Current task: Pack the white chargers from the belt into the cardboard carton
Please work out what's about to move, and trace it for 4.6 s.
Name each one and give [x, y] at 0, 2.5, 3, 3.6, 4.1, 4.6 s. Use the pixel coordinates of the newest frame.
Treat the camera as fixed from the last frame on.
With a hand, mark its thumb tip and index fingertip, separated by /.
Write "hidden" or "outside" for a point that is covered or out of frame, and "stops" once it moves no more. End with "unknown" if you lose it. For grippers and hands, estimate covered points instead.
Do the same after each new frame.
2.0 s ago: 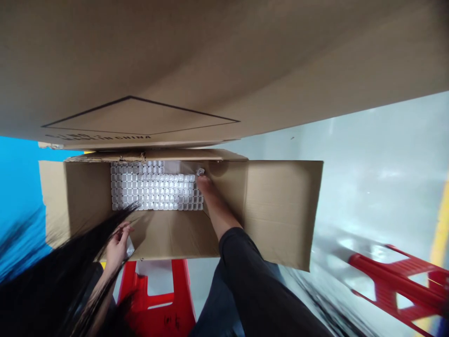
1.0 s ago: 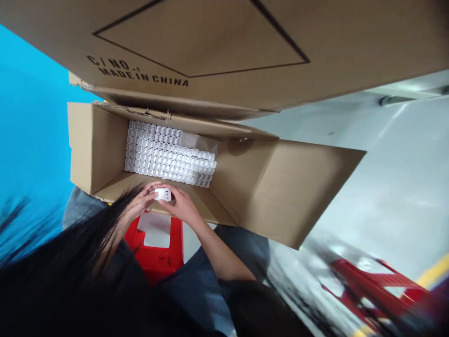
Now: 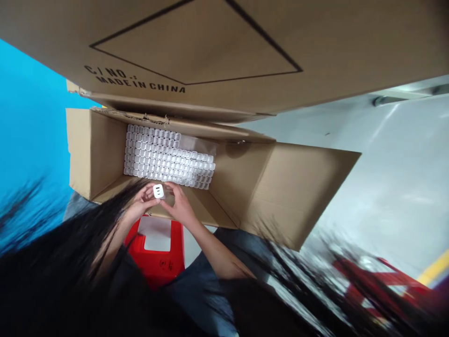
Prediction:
left hand: [160, 200]/[156, 187] [156, 189]/[156, 185] [154, 188]/[155, 185] [164, 225]/[164, 214] [164, 297]/[163, 264] unknown
right hand: [161, 201]/[163, 184] [201, 150]/[202, 151] [195, 150]/[199, 148] [164, 229]/[158, 222] unknown

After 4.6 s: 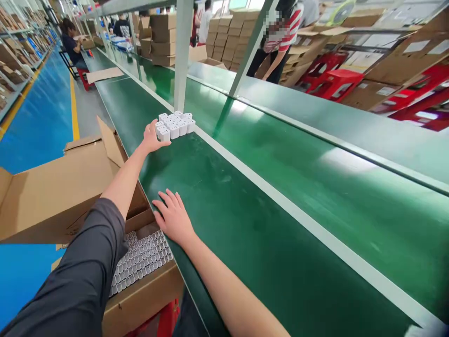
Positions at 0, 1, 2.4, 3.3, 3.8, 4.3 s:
row of three white chargers: [162, 132] [210, 200] stops
row of several white chargers: hidden hidden [189, 183] [188, 199] [191, 196] hidden
white charger: hidden hidden [186, 159] [182, 170] stops
left hand: [168, 146]/[158, 124] [216, 195]/[214, 156] [200, 205]/[196, 169] [197, 224]/[192, 177] [201, 219]/[195, 175] unknown
right hand: [157, 206]/[154, 198] [139, 240]/[132, 238] [174, 214]/[165, 216] [133, 249]/[129, 250] [130, 249]/[128, 253] [144, 246]/[135, 249]

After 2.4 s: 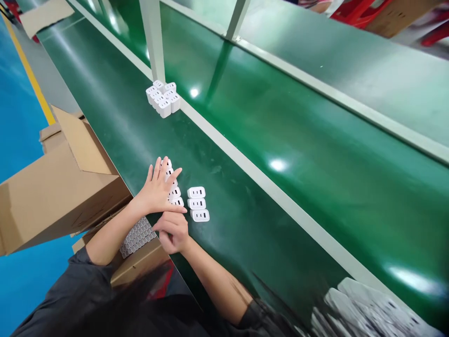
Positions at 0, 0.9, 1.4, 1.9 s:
row of several white chargers: [173, 188] [174, 207] [176, 203] hidden
white charger: [166, 164] [163, 180] stops
left hand: [186, 212]/[180, 169] [184, 231]/[176, 181] [188, 223]/[179, 178] unknown
right hand: [160, 231]/[151, 235] [120, 289]/[120, 283] [115, 298]/[117, 293] [123, 308]/[119, 301]

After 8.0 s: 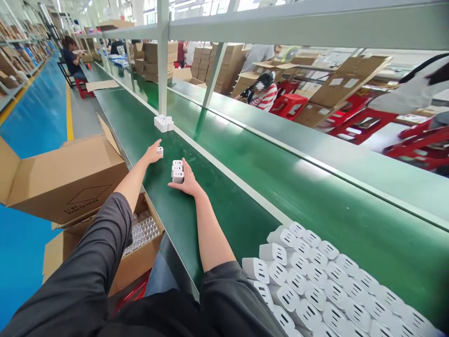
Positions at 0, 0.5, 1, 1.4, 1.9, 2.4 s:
row of three white chargers: [177, 171] [178, 170] [177, 169] [175, 171] [166, 162] [88, 206]
white charger: [160, 152] [176, 156] [180, 162] [179, 163] [174, 156] [62, 219]
left hand: [161, 156]/[162, 140] [170, 159]/[179, 150] [177, 183]/[181, 155] [172, 183]/[181, 154] [169, 168]/[169, 148] [98, 205]/[93, 184]
right hand: [170, 185]/[182, 157] [175, 182]/[185, 155] [175, 180]/[183, 156] [177, 180]/[177, 160] [184, 176]/[183, 157] [94, 215]/[97, 185]

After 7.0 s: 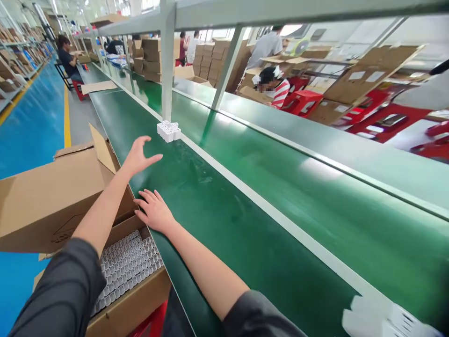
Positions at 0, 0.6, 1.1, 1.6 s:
row of four white chargers: [164, 133] [170, 131] [117, 177] outside
left hand: [156, 152]/[148, 141] [173, 141]/[171, 121] [95, 175]/[118, 156] outside
right hand: [135, 212]/[133, 204] [142, 209]/[139, 207] [145, 205]/[138, 202] outside

